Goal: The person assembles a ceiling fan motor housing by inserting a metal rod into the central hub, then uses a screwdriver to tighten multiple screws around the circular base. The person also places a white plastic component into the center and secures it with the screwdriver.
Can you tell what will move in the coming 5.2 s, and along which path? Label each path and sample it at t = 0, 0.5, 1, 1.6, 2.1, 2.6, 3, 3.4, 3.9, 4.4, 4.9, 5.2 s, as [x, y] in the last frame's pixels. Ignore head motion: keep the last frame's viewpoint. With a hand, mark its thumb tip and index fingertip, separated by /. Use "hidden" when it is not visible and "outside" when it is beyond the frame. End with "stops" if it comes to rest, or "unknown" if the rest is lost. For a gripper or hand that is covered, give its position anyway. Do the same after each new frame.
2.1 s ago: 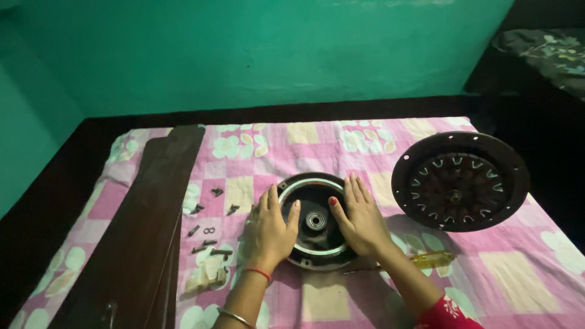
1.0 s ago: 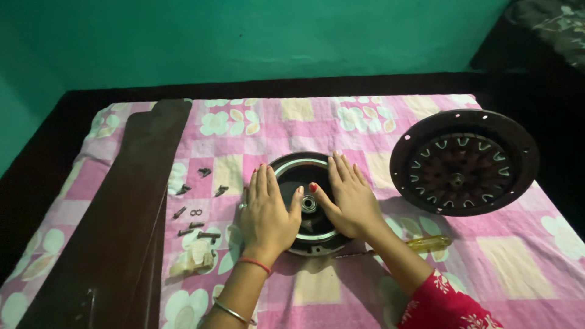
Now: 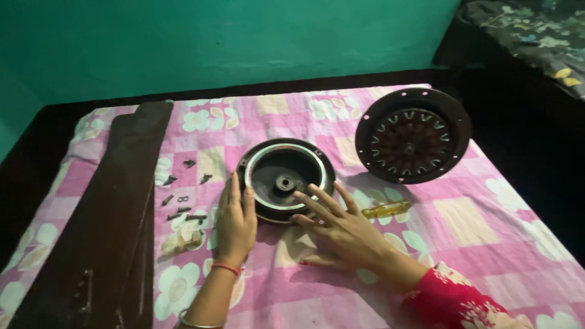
fan motor cover with metal rod: [412, 135] [412, 135] [420, 132] [407, 129] [372, 153] [313, 155] [280, 166] [275, 171] [270, 170] [272, 173] [273, 173] [282, 172]
left hand: [248, 189]/[235, 172] [344, 194]/[334, 168] [388, 198]/[374, 165] [385, 188]/[371, 155] [343, 199]/[315, 155] [307, 213]/[306, 196] [280, 221]/[284, 207] [281, 237]/[283, 209] [281, 236]/[282, 213] [280, 237]/[284, 215] [282, 230]/[284, 213] [288, 223]/[286, 213]
right hand: [304, 259]/[295, 216] [508, 117]/[498, 114] [427, 126]/[416, 129] [430, 113]/[421, 124] [408, 96]/[403, 136] [315, 106]/[320, 110] [274, 116]/[292, 131] [267, 132]/[280, 145] [269, 136]/[281, 150] [269, 135]/[281, 148] [278, 156]/[278, 148] [316, 216]/[318, 158]

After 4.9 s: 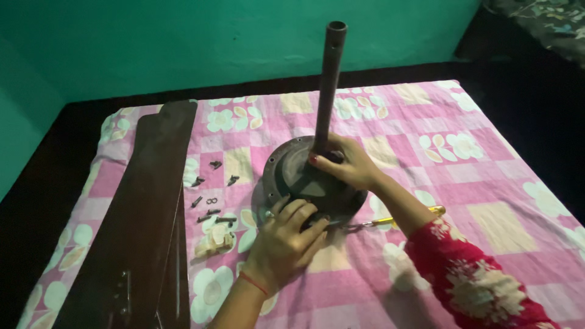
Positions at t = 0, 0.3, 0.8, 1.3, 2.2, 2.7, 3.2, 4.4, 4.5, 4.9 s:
fan motor cover with metal rod: [314, 179] [322, 177] [318, 176] [322, 173] [322, 182] [321, 182] [315, 179] [310, 174] [310, 176] [336, 174]
yellow-handled screwdriver: [386, 220] [386, 220] [386, 220] [399, 215] [375, 186] [359, 186] [352, 187] [381, 177] [374, 173] [355, 200]
left hand: [324, 239]/[324, 221] [329, 231]/[327, 221] [333, 231]/[331, 221] [332, 229]/[331, 218] [329, 236]/[330, 223] [330, 232]/[322, 221] [346, 197]/[338, 172] [389, 172]/[379, 159] [386, 157]/[383, 161] [333, 146]/[334, 182]
right hand: [315, 160]/[313, 151] [355, 223]/[358, 162] [340, 231]/[363, 153] [417, 220]/[411, 211] [351, 152]/[359, 132] [342, 155]/[350, 138] [342, 172]/[338, 149] [339, 225]/[370, 160] [337, 230]/[384, 156] [330, 234]/[374, 160]

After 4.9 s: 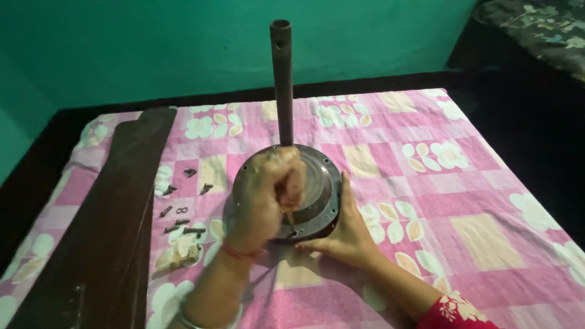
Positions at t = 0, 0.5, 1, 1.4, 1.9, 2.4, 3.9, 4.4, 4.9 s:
fan motor cover with metal rod: [306, 183] [279, 181] [292, 187] [294, 183] [291, 185] [302, 176] [318, 172] stops
yellow-handled screwdriver: [289, 212] [258, 227] [226, 242] [233, 264] [234, 252] stops
small metal washer: [185, 210] [185, 210] [185, 210] [185, 210] [185, 210] [185, 210] [185, 210] [182, 204] [179, 198]
left hand: [282, 154]/[287, 191] [329, 154]/[318, 192] [177, 126]/[210, 150] [232, 204]/[224, 197] [241, 174]/[236, 195] [255, 168]/[251, 194] [162, 206]/[160, 204] [166, 203]/[164, 203] [171, 194]/[170, 193]
right hand: [301, 246]/[347, 168] [304, 252]/[343, 176] [328, 208]/[327, 187] [341, 194]/[331, 195] [338, 173]/[331, 188] [349, 162]/[341, 176] [221, 228]/[217, 220] [178, 212]/[177, 206] [180, 201]/[181, 194]

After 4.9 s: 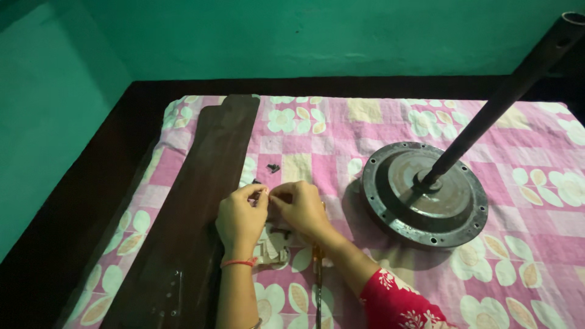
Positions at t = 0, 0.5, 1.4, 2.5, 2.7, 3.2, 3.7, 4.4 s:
small dark screw: [272, 217] [272, 217] [272, 217] [272, 217] [272, 217] [272, 217] [276, 215] [401, 212]
small metal washer: [270, 195] [294, 186] hidden hidden hidden hidden hidden hidden
left hand: [266, 191]/[264, 188] [288, 194]/[291, 183] [436, 239]/[436, 234] [451, 251]/[462, 232] [447, 249]/[457, 233] [276, 200]/[271, 199] [279, 206]/[267, 213] [401, 215]/[399, 208]
right hand: [272, 198]/[272, 191] [294, 187]/[297, 181] [486, 198]/[492, 183] [484, 198]/[496, 177] [483, 198]/[494, 178] [498, 198]/[486, 180] [492, 197]/[482, 179] [490, 197]/[482, 180]

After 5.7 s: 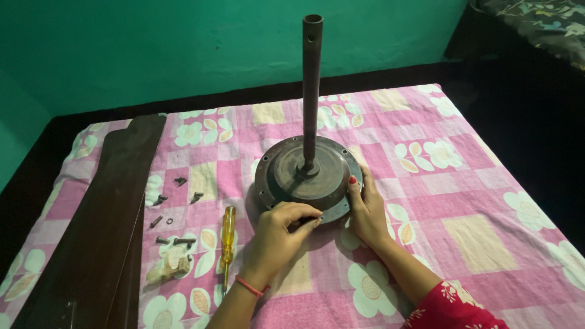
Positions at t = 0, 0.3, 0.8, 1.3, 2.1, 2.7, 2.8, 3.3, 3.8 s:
fan motor cover with metal rod: [309, 174] [309, 175] [312, 173] [312, 177] [333, 169] [335, 170] [336, 169] [347, 168] [342, 164]
yellow-handled screwdriver: [227, 249] [227, 249] [229, 255] [244, 191] [311, 165] [313, 163] [313, 163] [318, 168] [320, 164]
left hand: [317, 222]/[317, 211] [319, 221]/[319, 213] [240, 233]/[224, 215] [256, 175]/[215, 126] [323, 160]/[303, 106] [327, 163]/[308, 105] [328, 161]/[310, 104] [341, 164]/[319, 114] [338, 159]/[323, 100]
right hand: [352, 179]/[354, 163] [352, 179]/[354, 162] [351, 191]/[357, 172] [325, 226]/[321, 211] [320, 224]/[320, 214] [320, 224]/[319, 215] [320, 224]/[319, 214] [319, 224]/[320, 210] [318, 223]/[317, 209]

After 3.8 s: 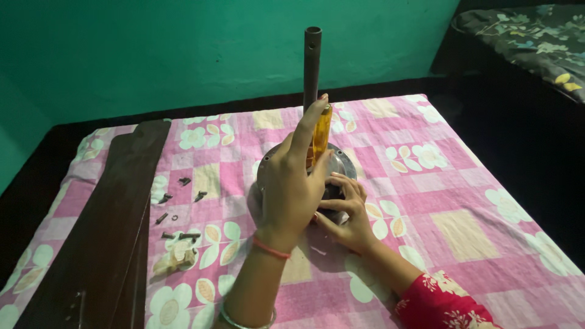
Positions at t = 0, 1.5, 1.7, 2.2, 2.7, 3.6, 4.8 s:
yellow-handled screwdriver: [320, 146] [332, 155] [333, 155] [327, 154] [330, 149] [318, 148] [314, 153]
left hand: [333, 151]/[321, 97] [340, 150]/[327, 104] [338, 146]/[331, 101] [339, 149]/[327, 104] [339, 150]/[334, 100] [328, 154]/[318, 104] [335, 150]/[314, 104]

